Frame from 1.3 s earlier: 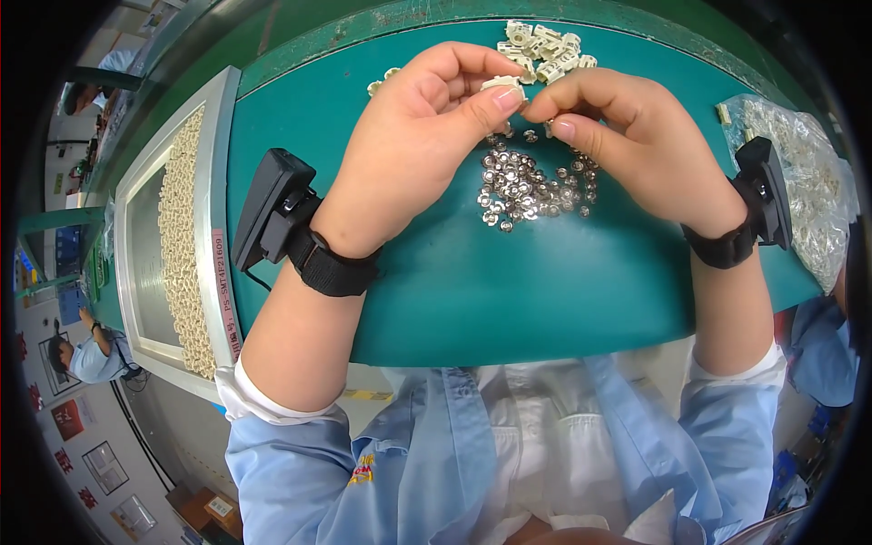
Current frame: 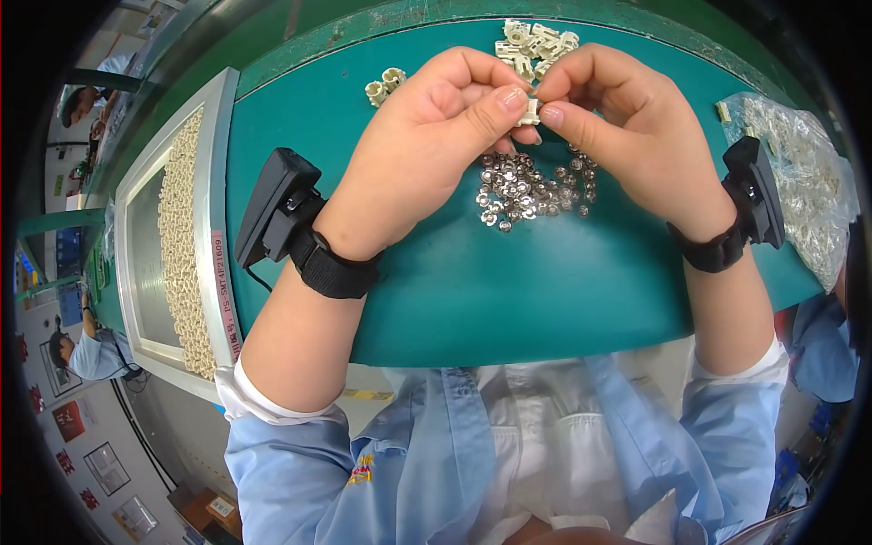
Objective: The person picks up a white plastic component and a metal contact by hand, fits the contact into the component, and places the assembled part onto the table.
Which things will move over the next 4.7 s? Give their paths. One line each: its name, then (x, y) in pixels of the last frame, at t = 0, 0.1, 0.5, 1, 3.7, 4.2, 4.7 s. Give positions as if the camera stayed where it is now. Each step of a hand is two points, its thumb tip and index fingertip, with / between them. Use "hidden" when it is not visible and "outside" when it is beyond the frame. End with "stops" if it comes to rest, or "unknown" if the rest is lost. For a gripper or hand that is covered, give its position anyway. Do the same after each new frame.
left hand: (521, 87)/(528, 90) (518, 90)/(526, 95) (520, 92)/(527, 108) (525, 98)/(533, 104) (538, 117)/(541, 104) stops

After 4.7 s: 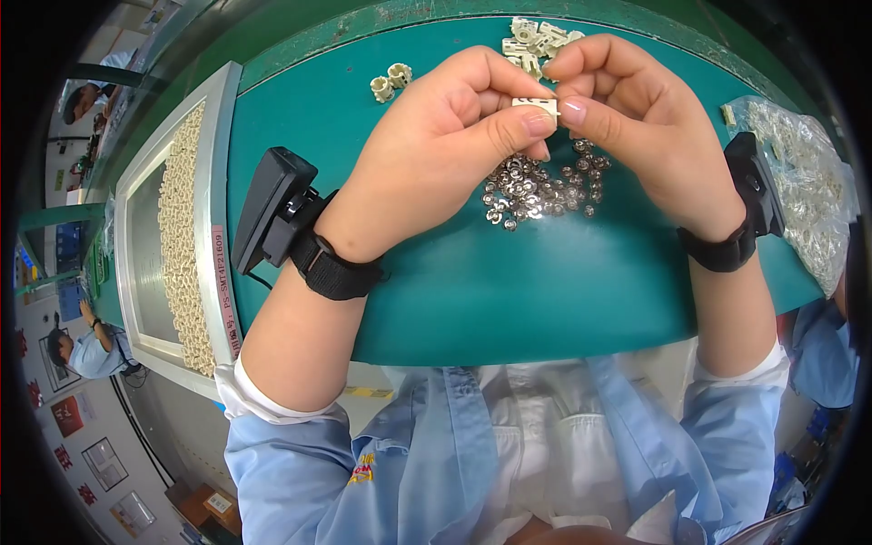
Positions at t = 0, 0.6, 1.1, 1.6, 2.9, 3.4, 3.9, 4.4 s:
left hand: (543, 115)/(549, 101) (540, 112)/(548, 88) (539, 114)/(547, 90) (540, 112)/(545, 87) (531, 107)/(532, 82) (533, 111)/(532, 89) (535, 117)/(536, 103) (524, 106)/(527, 93)
right hand: (568, 106)/(556, 79) (576, 105)/(560, 76) (572, 104)/(556, 72) (571, 104)/(556, 75) (565, 99)/(565, 105) (559, 105)/(557, 114) (562, 112)/(562, 111) (559, 106)/(557, 103)

